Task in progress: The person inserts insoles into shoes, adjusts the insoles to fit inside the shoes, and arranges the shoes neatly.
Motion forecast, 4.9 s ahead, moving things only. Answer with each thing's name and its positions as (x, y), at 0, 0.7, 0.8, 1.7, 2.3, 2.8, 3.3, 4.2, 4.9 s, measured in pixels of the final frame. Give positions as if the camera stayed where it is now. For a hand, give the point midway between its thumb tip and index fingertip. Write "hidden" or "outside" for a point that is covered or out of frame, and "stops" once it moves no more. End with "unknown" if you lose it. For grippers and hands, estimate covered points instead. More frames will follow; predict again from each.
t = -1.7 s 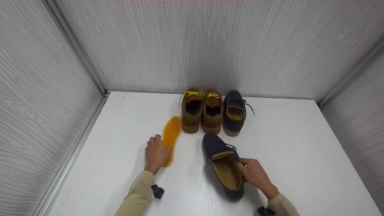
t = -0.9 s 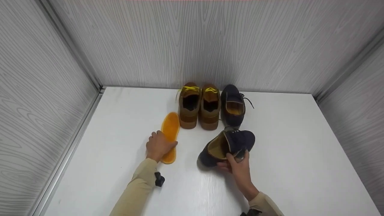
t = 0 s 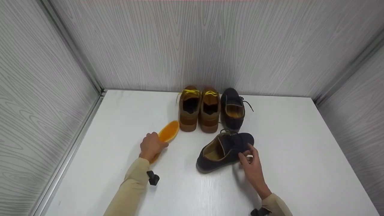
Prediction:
orange insole: (164, 138) (189, 154) (190, 154) (212, 150) (219, 154) (218, 152) hidden hidden hidden
left hand: (160, 139) (179, 154) (182, 154) (204, 150) (212, 152) (219, 148) (231, 138) (222, 148) (222, 145)
right hand: (242, 145) (244, 143) (244, 143) (243, 146) (242, 145) (237, 139) (236, 140) (233, 142) (234, 142)

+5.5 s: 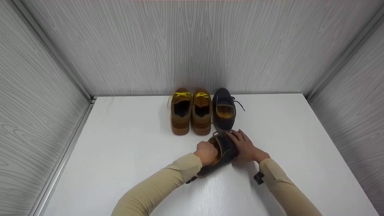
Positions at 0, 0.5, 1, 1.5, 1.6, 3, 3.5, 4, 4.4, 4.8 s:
orange insole: hidden hidden (212, 158) (211, 162) (212, 163) (223, 177) (223, 176) (240, 156) (247, 132) (243, 118)
navy blue shoe: (221, 153) (220, 154) (218, 154) (218, 157) (218, 158) (223, 166) (223, 166) (241, 145) (248, 124) (242, 114)
left hand: (206, 154) (209, 155) (214, 138) (208, 135) (208, 137) (217, 156) (214, 167) (230, 147) (240, 132) (241, 127)
right hand: (227, 143) (226, 143) (233, 134) (221, 153) (223, 153) (227, 156) (229, 162) (247, 146) (254, 124) (248, 111)

